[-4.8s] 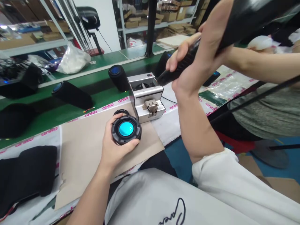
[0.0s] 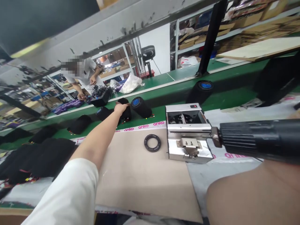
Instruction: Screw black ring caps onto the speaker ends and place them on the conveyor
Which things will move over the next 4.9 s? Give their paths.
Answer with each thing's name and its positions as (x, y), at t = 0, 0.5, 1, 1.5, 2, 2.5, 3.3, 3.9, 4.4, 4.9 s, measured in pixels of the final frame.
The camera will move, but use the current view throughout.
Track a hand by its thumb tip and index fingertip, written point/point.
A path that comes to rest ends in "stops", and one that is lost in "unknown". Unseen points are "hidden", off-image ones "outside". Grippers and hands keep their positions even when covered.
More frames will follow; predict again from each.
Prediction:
black electric screwdriver: hidden hidden (205, 128) (150, 144) (151, 151) (164, 173) (170, 168) (171, 165) (163, 185) (147, 181)
black cylindrical speaker with blue end: (104, 113) (104, 113) (102, 120) (115, 168) (103, 173) (104, 175) (109, 185) (117, 185) (119, 188) (121, 186)
black ring cap: (152, 143) (152, 143) (152, 143) (152, 143) (152, 143) (152, 143) (153, 173) (154, 166) (131, 174) (120, 185)

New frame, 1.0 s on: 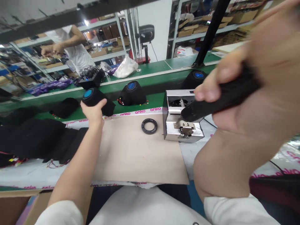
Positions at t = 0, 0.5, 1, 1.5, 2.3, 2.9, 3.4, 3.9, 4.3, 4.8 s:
black electric screwdriver: (227, 92) (147, 127) (149, 133) (160, 150) (166, 145) (169, 142) (171, 152) (155, 151) (144, 146) (141, 146)
black cylindrical speaker with blue end: (97, 101) (117, 146) (107, 149) (107, 151) (114, 159) (122, 158) (126, 160) (127, 159) (124, 156) (125, 156)
black ring cap: (150, 126) (150, 126) (150, 126) (150, 126) (151, 151) (153, 143) (135, 148) (123, 159) (123, 156) (124, 156)
left hand: (106, 101)/(88, 96) (127, 156)/(110, 133) (124, 155)/(101, 137) (117, 166)/(102, 135) (129, 177)/(109, 140) (138, 174)/(115, 142) (136, 178)/(126, 142) (137, 181)/(125, 138) (136, 179)/(122, 135) (137, 181)/(122, 135)
right hand: (201, 49)/(209, 54) (153, 136)/(152, 129) (149, 143)/(150, 133) (162, 159)/(157, 145) (165, 159)/(161, 142) (157, 152)/(160, 141) (145, 164)/(154, 146) (133, 166)/(135, 142) (126, 172)/(129, 141) (132, 171)/(131, 140)

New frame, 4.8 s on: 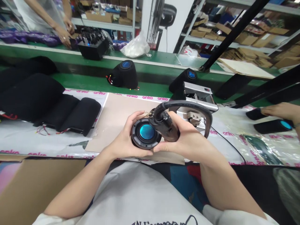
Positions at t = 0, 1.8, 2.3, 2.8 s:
black electric screwdriver: (165, 125) outside (280, 88) (243, 81)
black cylindrical speaker with blue end: (146, 132) (173, 126) stops
black ring cap: (146, 131) (175, 125) stops
left hand: (154, 155)/(144, 112) (181, 140)/(175, 113) stops
right hand: (153, 146)/(153, 119) outside/(253, 84) unknown

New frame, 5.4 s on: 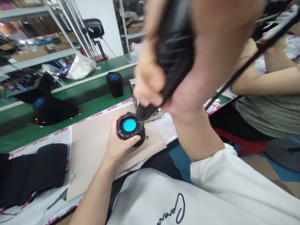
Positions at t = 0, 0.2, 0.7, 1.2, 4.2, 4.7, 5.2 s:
black electric screwdriver: (171, 53) (179, 45) (167, 68) (110, 63) hidden (119, 77) (122, 122)
black cylindrical speaker with blue end: hidden hidden hidden hidden (40, 112) (83, 134) (98, 143)
left hand: (142, 136)/(127, 116) (142, 137)/(127, 115) (142, 137)/(127, 114) (143, 136)/(129, 117) (39, 90)/(32, 88) (99, 139)/(75, 127) (111, 149)/(86, 134)

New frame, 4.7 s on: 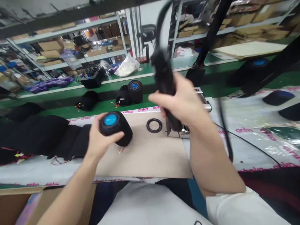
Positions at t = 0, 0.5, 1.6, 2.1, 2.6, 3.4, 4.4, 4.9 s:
black electric screwdriver: (166, 88) (148, 127) (181, 131) (172, 144) (163, 146) (162, 137) (204, 125) (280, 85)
black cylindrical speaker with blue end: (115, 127) (124, 140) (134, 153) (146, 149) (146, 150) (146, 147) (144, 147) (160, 143)
black ring cap: (154, 126) hidden (158, 128) (146, 146) (146, 148) (147, 145) (146, 145) (158, 141)
left hand: (126, 137)/(111, 119) (133, 151)/(117, 127) (151, 167)/(123, 139) (155, 164)/(130, 133) (159, 171)/(137, 129) (157, 166)/(141, 131) (157, 159)/(144, 131) (170, 155)/(157, 129)
right hand: (153, 99)/(161, 90) (151, 137)/(152, 128) (158, 142)/(168, 127) (154, 159)/(154, 137) (146, 175)/(146, 132) (151, 164)/(146, 125) (179, 132)/(189, 114) outside/(247, 87)

